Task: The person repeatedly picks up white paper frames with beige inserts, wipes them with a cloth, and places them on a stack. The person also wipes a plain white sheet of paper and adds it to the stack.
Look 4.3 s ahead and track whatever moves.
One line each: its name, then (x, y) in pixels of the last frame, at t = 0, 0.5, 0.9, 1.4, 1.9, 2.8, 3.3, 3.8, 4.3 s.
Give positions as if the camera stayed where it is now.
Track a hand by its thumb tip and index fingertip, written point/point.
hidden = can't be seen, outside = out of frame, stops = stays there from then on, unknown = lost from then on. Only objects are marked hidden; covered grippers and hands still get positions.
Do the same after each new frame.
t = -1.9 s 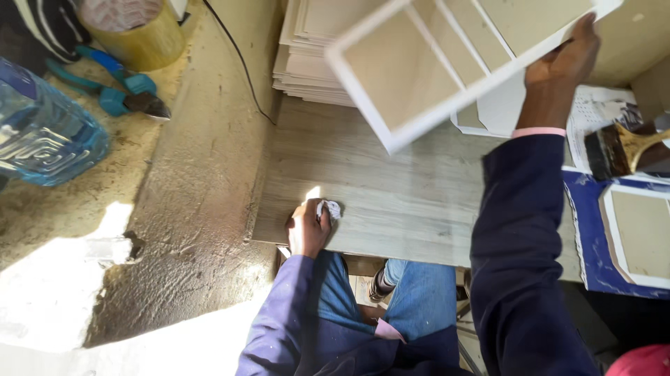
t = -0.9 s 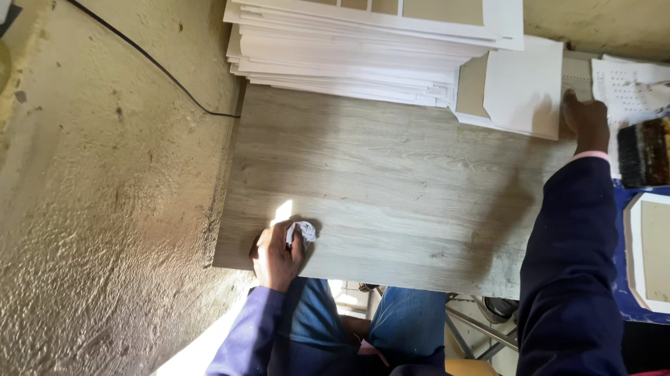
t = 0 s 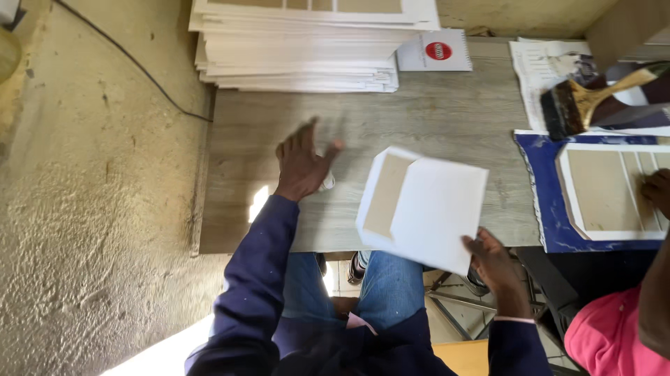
white paper cover with beige board inserts: (422, 209) (386, 258) (398, 245) (336, 242) (338, 247) (344, 213) stops
crumpled white cloth: (327, 180) (352, 166) (352, 166) (352, 166) (381, 115) stops
left hand: (330, 144)/(318, 151) (337, 266)/(340, 269) (327, 248)/(330, 241) (246, 252)/(242, 241) (356, 140)/(346, 118) (275, 180)/(268, 167) (332, 185)/(332, 170) (331, 182)/(333, 166) (318, 184)/(303, 162)
right hand: (465, 237)/(461, 230) (441, 266)/(427, 256) (428, 255)/(410, 248) (460, 201)/(420, 203) (409, 203)/(409, 208) (410, 167)/(410, 157) (339, 185)/(349, 162) (339, 184)/(351, 170) (345, 183)/(367, 174)

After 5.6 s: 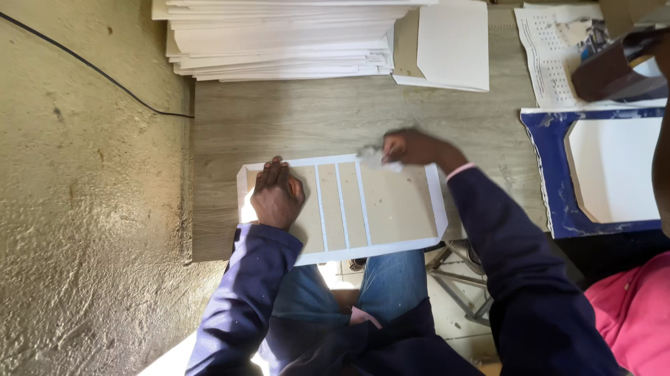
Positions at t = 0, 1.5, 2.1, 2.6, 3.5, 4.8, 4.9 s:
white paper cover with beige board inserts: (341, 206) (340, 208) (356, 265) (391, 226) (336, 200) stops
crumpled white cloth: (377, 158) (289, 94) stops
left hand: (290, 179)/(287, 165) (332, 283)/(332, 285) (315, 238)/(286, 223) (323, 276)/(315, 269) (323, 169)/(313, 156) (281, 183)/(280, 174) (280, 185)/(280, 176)
right hand: (384, 162)/(386, 153) (307, 131)/(309, 120) (301, 254)/(285, 234) (409, 154)/(412, 154) (327, 174)/(336, 149) (360, 171)/(384, 143) (361, 171)/(386, 151)

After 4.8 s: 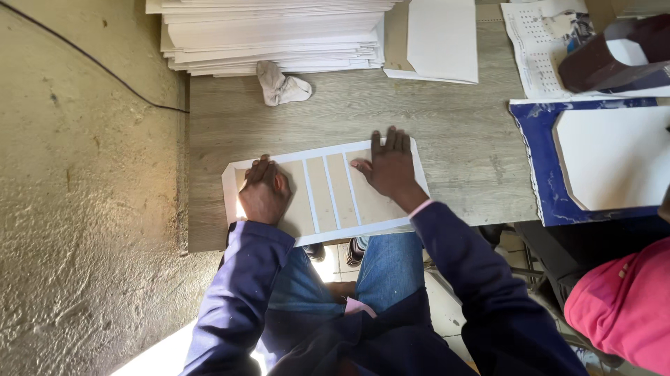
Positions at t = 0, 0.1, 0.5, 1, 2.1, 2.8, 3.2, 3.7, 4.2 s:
white paper cover with beige board inserts: (329, 192) (331, 195) (332, 194) (329, 190) (328, 195) (336, 225) (326, 213) (330, 222) (331, 229)
crumpled white cloth: (282, 86) (282, 86) (286, 83) (397, 139) (287, 140) (345, 89) stops
left hand: (276, 174)/(275, 164) (275, 175)/(275, 166) (277, 172)/(271, 154) (272, 172)/(268, 159) (284, 177)/(279, 174) (268, 225)/(264, 228) (258, 147)/(270, 154) (267, 145)/(265, 141) (267, 157)/(265, 153)
right hand: (353, 161)/(377, 134) (354, 161)/(379, 142) (280, 115)/(268, 96) (388, 140)/(396, 133) (277, 150)/(283, 144) (368, 194)/(373, 192) (359, 116)/(353, 111) (362, 128)/(363, 121) (364, 125)/(360, 131)

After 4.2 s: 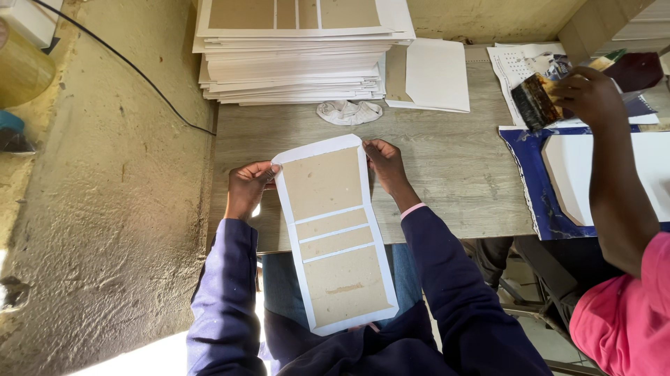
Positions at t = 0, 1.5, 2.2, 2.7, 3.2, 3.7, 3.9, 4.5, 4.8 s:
white paper cover with beige board inserts: (334, 234) (336, 233) (339, 229) (340, 226) (338, 225) (330, 222) (334, 241) (333, 247) (331, 250)
crumpled white cloth: (350, 113) (350, 113) (341, 109) (376, 140) (398, 130) stops
left hand: (279, 166)/(277, 164) (308, 175)/(302, 165) (303, 173)/(300, 162) (295, 174)/(296, 170) (249, 191)/(260, 192) (234, 168)/(268, 165) (271, 170)/(279, 170) (275, 179)/(275, 176) (272, 184)/(272, 182)
right hand: (364, 142)/(361, 147) (314, 177)/(319, 171) (338, 123)/(336, 114) (379, 150)/(374, 147) (303, 285)/(305, 273) (372, 150)/(380, 156) (362, 178)/(361, 177) (361, 161)/(361, 157) (362, 163)/(358, 163)

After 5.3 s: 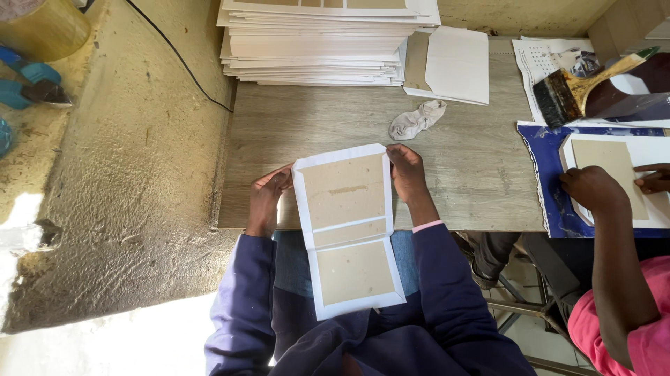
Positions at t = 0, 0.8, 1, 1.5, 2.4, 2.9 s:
crumpled white cloth: (417, 120) (417, 120) (417, 120) (417, 120) (375, 123) (355, 128)
left hand: (286, 174)/(295, 162) (309, 159)/(313, 157) (318, 175)/(323, 167) stops
right hand: (387, 151)/(384, 151) (328, 178)/(336, 155) (329, 179)/(337, 162) (339, 184)/(360, 155) (349, 160)/(352, 157) (335, 158)/(338, 155)

